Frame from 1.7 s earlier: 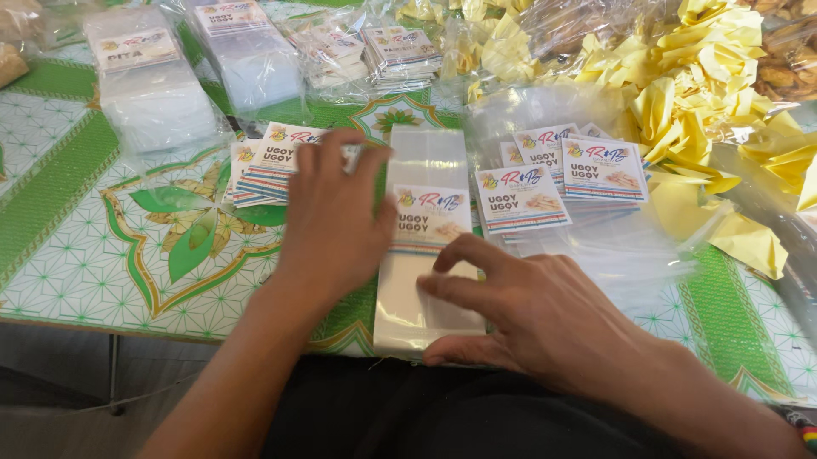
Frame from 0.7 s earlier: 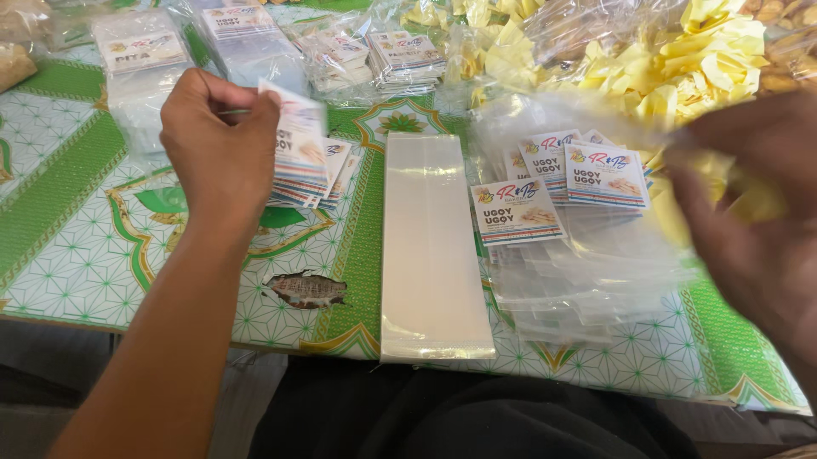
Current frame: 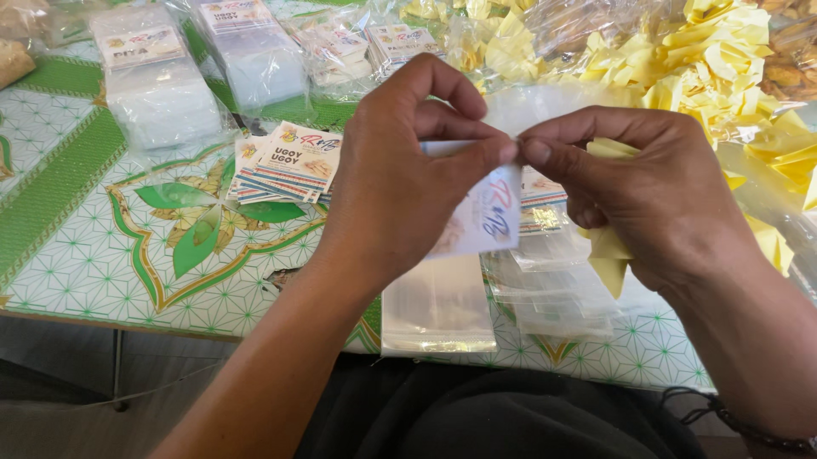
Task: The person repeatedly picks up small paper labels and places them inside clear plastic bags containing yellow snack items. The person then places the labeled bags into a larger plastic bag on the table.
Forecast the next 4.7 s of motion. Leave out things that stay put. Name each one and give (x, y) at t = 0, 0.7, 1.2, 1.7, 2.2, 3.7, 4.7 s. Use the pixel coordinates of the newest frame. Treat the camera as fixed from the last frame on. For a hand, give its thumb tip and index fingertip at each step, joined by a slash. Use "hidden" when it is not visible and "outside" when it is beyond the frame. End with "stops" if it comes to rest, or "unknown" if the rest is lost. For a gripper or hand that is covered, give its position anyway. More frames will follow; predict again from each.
Ugoy Ugoy sticker label: (477, 200) (491, 193) (509, 237) (467, 196) (437, 166) (433, 229) (434, 219)
clear plastic bag: (435, 278) (435, 278) (435, 278) (435, 278) (435, 278) (435, 278) (432, 242)
bunch of yellow backing papers: (610, 217) (606, 203) (591, 233) (597, 126) (548, 212) hidden (515, 317)
left hand: (509, 145)/(471, 116) (533, 155)/(492, 132) (525, 193)/(528, 183) (397, 121)/(388, 120) (402, 150)/(391, 124) (430, 244)/(390, 176) (308, 160)/(255, 136)
right hand: (537, 151)/(531, 149) (542, 160)/(541, 161) (562, 178)/(533, 184) (539, 115)/(578, 103) (473, 182)/(490, 201) (458, 254)/(457, 193) (468, 327)/(470, 312)

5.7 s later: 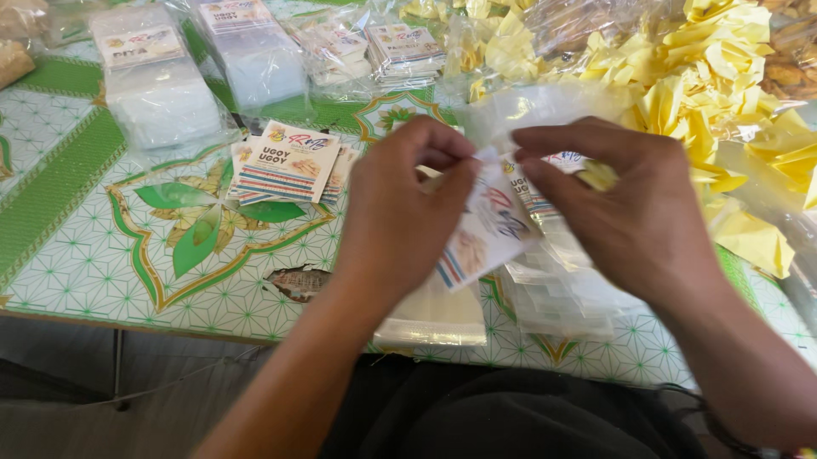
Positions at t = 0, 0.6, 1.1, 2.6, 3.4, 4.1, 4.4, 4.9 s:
Ugoy Ugoy sticker label: (485, 223) (482, 234) (486, 215) (433, 205) (431, 226) (426, 233) (517, 78) (614, 167)
clear plastic bag: (434, 306) (434, 306) (434, 306) (434, 306) (434, 306) (426, 243) (543, 78) (629, 205)
Ugoy Ugoy sticker label: (291, 162) (291, 162) (291, 162) (291, 162) (291, 162) (299, 161) (281, 151) (415, 172)
bunch of yellow backing papers: (597, 176) (587, 208) (569, 169) (521, 212) (507, 250) (491, 291) (766, 167) (761, 189)
left hand: (460, 167)/(453, 160) (499, 168)/(478, 147) (506, 161)/(482, 142) (395, 209)/(391, 169) (395, 224)/(396, 183) (286, 148)/(255, 138) (257, 119)/(246, 122) (401, 119)/(397, 113)
right hand: (535, 172)/(529, 154) (514, 172)/(516, 181) (514, 173)/(520, 181) (465, 232)/(485, 240) (451, 353)/(452, 280) (434, 326)/(433, 318) (597, 158)/(586, 140) (654, 178)/(645, 151)

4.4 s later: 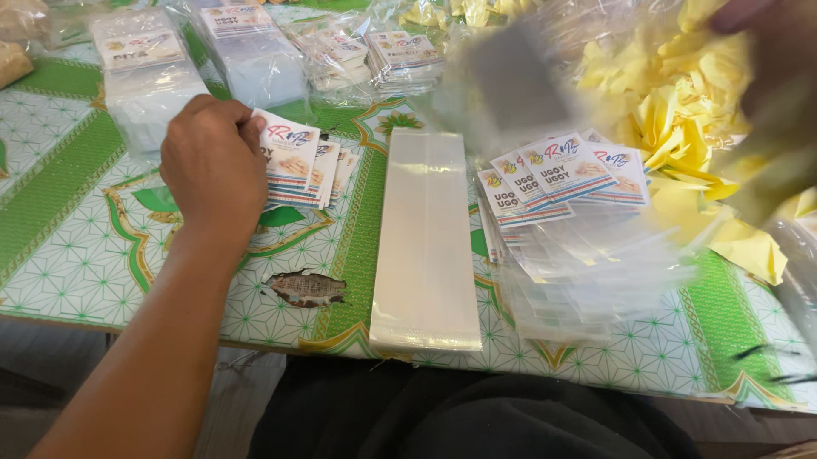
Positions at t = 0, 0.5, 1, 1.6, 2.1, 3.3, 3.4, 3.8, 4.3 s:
Ugoy Ugoy sticker label: (517, 83) (608, 173) stops
clear plastic bag: (543, 83) (621, 210) stops
Ugoy Ugoy sticker label: (283, 153) (417, 173) (462, 227) (475, 242) (478, 239) (477, 42) outside outside (411, 24)
bunch of yellow backing papers: (760, 172) (755, 194) (586, 217) (577, 193) (576, 201) (595, 178) (590, 157) hidden hidden
left hand: (260, 121)/(249, 124) (403, 122)/(399, 117) (485, 186)/(470, 156) (511, 189)/(497, 157) (503, 183)/(495, 156) (453, 90)/(405, 24) (489, 72)/(412, 2) (566, 118)/(478, 21) (411, 73)/(352, 24)
right hand: (595, 162)/(584, 145) (651, 182)/(642, 156) (509, 190)/(503, 191) (512, 201)/(518, 207) (518, 188)/(514, 200) (552, 117)/(572, 107) (553, 104)/(562, 102) (500, 109)/(483, 111) (451, 133)/(404, 130)

